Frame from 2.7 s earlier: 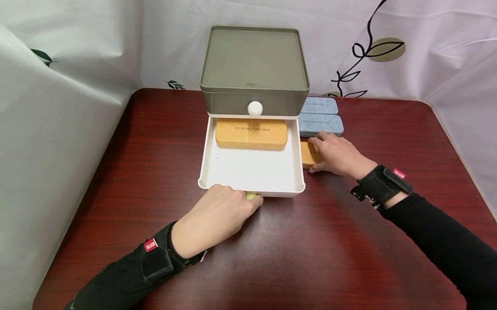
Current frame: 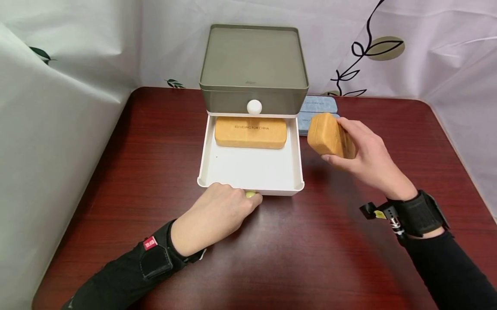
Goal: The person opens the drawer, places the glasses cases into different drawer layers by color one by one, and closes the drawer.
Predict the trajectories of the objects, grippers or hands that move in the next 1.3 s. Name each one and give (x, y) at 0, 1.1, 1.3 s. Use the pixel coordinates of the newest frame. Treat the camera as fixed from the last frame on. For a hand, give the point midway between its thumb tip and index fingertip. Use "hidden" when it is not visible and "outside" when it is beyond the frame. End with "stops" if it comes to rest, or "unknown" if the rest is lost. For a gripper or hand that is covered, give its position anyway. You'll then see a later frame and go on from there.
orange glasses case: (332, 137) (310, 126) (303, 126)
right hand: (327, 138) (304, 130) (298, 129)

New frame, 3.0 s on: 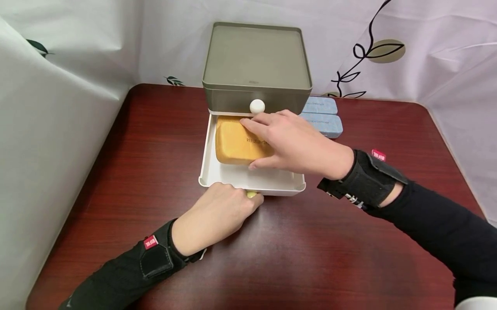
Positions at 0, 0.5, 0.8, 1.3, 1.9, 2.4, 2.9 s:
orange glasses case: (253, 143) (250, 154) (252, 160) (254, 164) stops
right hand: (243, 145) (239, 157) (240, 164) (239, 167) (237, 170) (239, 154) (269, 131)

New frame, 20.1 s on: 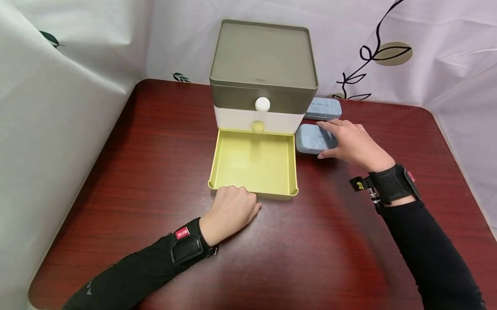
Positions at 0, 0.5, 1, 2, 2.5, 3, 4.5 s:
blue glasses case: (325, 140) (322, 143) (309, 144) (281, 150) (274, 150) (261, 153) (255, 161)
right hand: (318, 140) (316, 143) (302, 144) (271, 149) (263, 151) (252, 155) (247, 166)

